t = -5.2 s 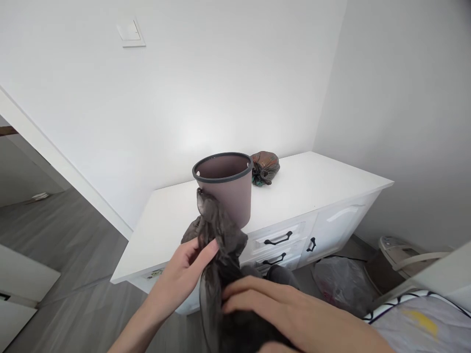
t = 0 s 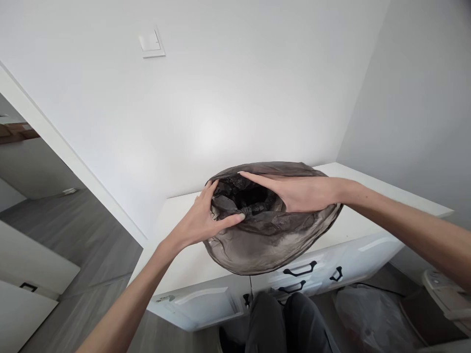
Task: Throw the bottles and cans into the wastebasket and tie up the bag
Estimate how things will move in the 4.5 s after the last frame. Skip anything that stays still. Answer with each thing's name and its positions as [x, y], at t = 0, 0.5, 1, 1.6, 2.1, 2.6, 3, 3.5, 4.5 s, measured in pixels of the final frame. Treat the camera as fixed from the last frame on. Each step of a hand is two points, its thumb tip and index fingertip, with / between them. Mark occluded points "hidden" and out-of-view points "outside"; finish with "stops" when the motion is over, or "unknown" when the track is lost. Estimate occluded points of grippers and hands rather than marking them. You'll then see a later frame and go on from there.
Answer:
black plastic bin liner: [266, 221] [259, 209] [249, 215] [245, 217] [245, 229] [238, 225] [254, 231] [329, 192] [343, 189]
mauve wastebasket: [249, 210] [247, 204] [246, 210] [247, 212] [247, 226] [244, 227] [260, 225] [333, 193] [344, 191]
left hand: [241, 216]/[223, 179] [239, 226]/[219, 185] [236, 240]/[224, 206] [201, 243]/[201, 240] [206, 243]/[211, 244] [197, 227]/[202, 229] [192, 236]/[197, 242] [203, 240]/[206, 246] [206, 239]/[208, 246]

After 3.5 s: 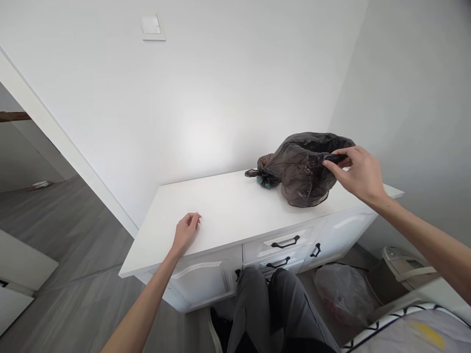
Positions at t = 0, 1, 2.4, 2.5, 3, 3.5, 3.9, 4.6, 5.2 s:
black plastic bin liner: [308, 168] [319, 170] stops
mauve wastebasket: [311, 169] [320, 172] stops

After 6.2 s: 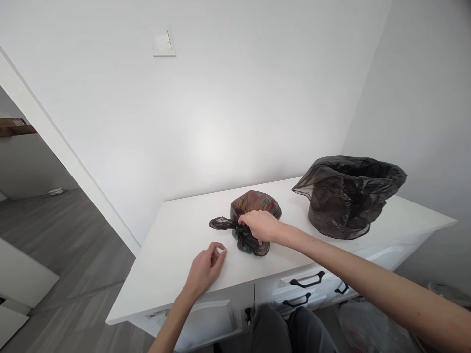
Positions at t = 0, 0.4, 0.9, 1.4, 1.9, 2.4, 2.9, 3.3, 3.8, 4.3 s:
black plastic bag of bottles and cans: [254, 218] [255, 216] [255, 213] [259, 225] [259, 220] [265, 224] [263, 219] [264, 217] [273, 225] [280, 228]
left hand: [224, 250]/[224, 254] [244, 242]/[238, 242] [241, 243]/[237, 244] [242, 243]/[238, 241] [240, 242]/[232, 232] [245, 232]/[240, 227] [238, 231]/[238, 239] [228, 233]/[226, 236] [261, 254]/[267, 247] [263, 235]/[265, 227]
right hand: [254, 229]/[242, 226] [248, 238]/[243, 236] [249, 239]/[242, 234] [255, 220]/[245, 215] [264, 197]/[258, 187] [254, 215]/[247, 206] [270, 192]/[263, 193] [295, 180]/[297, 185] [301, 202]/[299, 203] [307, 220]/[303, 216]

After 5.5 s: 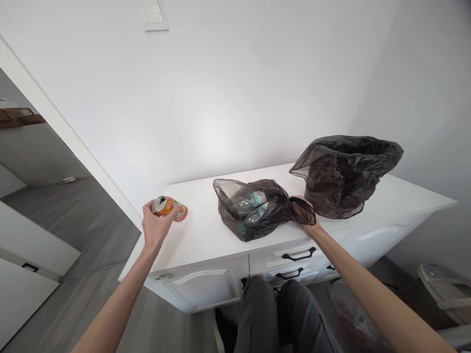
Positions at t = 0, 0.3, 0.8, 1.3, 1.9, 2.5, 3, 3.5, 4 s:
black plastic bag of bottles and cans: [256, 208] [255, 208] [252, 208] [253, 207] [263, 204] [266, 197] [263, 198] stops
left hand: [178, 206]/[158, 202] [173, 208]/[155, 200] [181, 205]/[162, 197] [197, 203]/[189, 195] [256, 188]/[254, 194] [253, 182]/[252, 183] [262, 183]/[254, 184] [250, 185]/[247, 180] [260, 187]/[251, 187]
right hand: [292, 205]/[289, 201] [291, 205]/[289, 201] [289, 206]/[288, 202] [290, 206]/[289, 202] [295, 199]/[292, 197] [298, 194]/[295, 193] [295, 196]/[292, 194] [292, 199]/[291, 196] [290, 200]/[289, 196]

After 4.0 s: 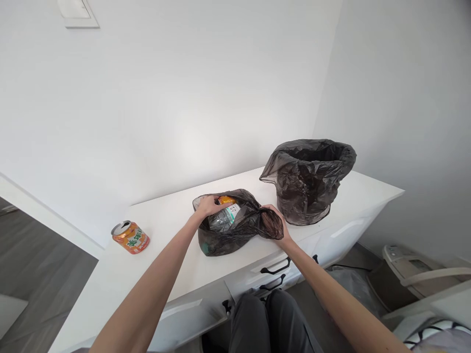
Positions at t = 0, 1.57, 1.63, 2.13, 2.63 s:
orange soda can: [225, 201] hidden [97, 270] [115, 256] [89, 274]
right hand: [262, 216]/[261, 211] [261, 229]/[261, 218] [261, 229]/[261, 218] [261, 225]/[261, 218] [262, 225]/[262, 218]

